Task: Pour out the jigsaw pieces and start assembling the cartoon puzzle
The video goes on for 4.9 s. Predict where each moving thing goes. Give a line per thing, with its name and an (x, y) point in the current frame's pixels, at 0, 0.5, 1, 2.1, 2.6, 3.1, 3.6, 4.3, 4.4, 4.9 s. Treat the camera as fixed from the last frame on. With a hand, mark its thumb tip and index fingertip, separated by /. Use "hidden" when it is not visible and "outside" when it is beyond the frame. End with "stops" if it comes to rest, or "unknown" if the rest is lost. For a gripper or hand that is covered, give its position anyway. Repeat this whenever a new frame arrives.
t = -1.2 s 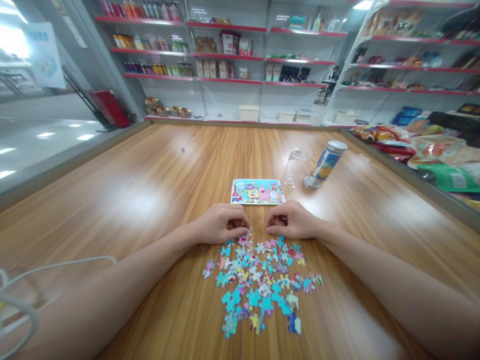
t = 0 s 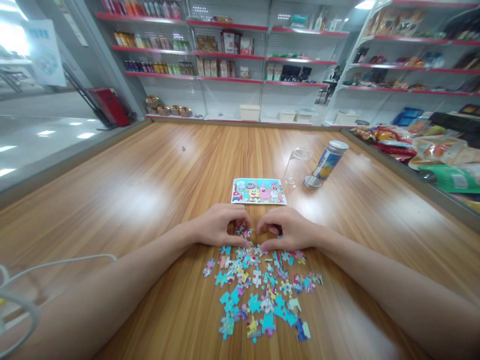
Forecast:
left hand: (248, 248)/(248, 230) (247, 234)/(250, 229) (248, 229)/(248, 229) (247, 232)/(249, 229) stops
right hand: (263, 252)/(260, 235) (260, 247)/(260, 234) (251, 273)/(251, 256) (265, 237)/(270, 235) (265, 248)/(275, 241) (286, 276)/(285, 268) (290, 285)/(291, 282) (287, 286)/(282, 285) (287, 286)/(282, 285) (286, 291)/(285, 288)

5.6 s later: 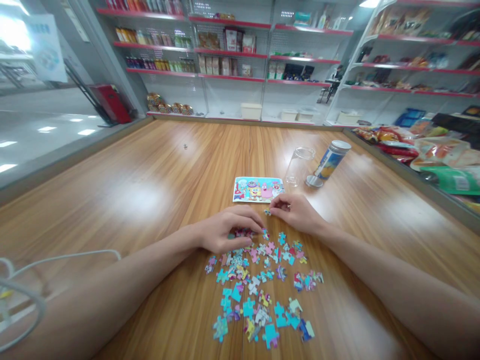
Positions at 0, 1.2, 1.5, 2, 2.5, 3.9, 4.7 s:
left hand: (252, 245)/(267, 237) (252, 221)/(261, 217) (253, 221)/(261, 217) (253, 220)/(261, 215) (253, 220)/(259, 220) stops
right hand: (271, 209)/(271, 210) (269, 215)/(267, 215) (268, 215)/(269, 216) (267, 215)/(269, 217) (268, 215)/(269, 216) (268, 214)/(270, 217) (272, 216)/(263, 214)

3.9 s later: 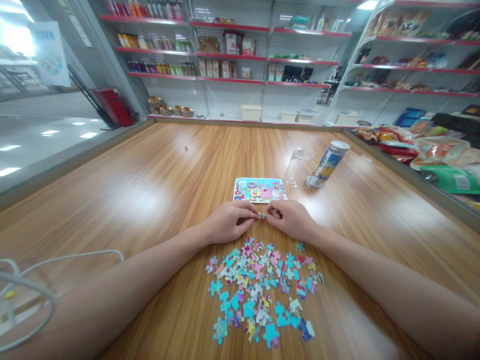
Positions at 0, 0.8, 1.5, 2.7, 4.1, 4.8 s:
right hand: (268, 215)/(270, 217) (272, 216)/(263, 215) (252, 271)/(250, 269) (250, 270)/(246, 260) (247, 298)/(244, 285) (248, 292)/(248, 284)

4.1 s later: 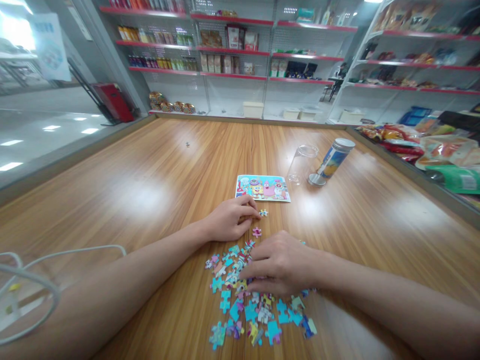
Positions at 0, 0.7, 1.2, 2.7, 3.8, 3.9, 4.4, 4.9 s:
right hand: (249, 295)/(245, 281) (250, 289)/(250, 281) (249, 296)/(246, 282) (245, 301)/(245, 287) (279, 205)/(275, 208) (280, 204)/(279, 206) (275, 210)/(272, 211) (272, 215)/(272, 210)

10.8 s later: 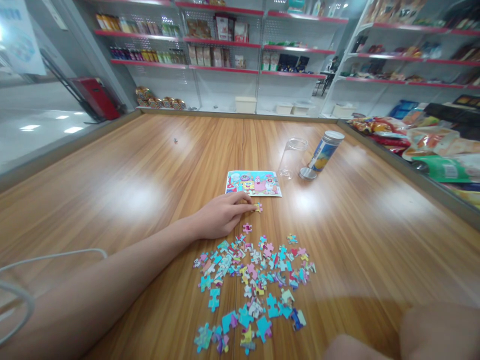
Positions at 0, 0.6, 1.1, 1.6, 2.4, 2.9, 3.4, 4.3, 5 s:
yellow patterned jigsaw piece: (244, 273) (244, 273) (244, 273) (243, 277) (253, 213) (252, 213) (250, 210) stops
left hand: (242, 214)/(260, 210) (242, 216)/(260, 210) (243, 215)/(261, 210) (242, 215)/(259, 212) (246, 209)/(244, 212) (250, 218)/(253, 211) (244, 211)/(248, 206) stops

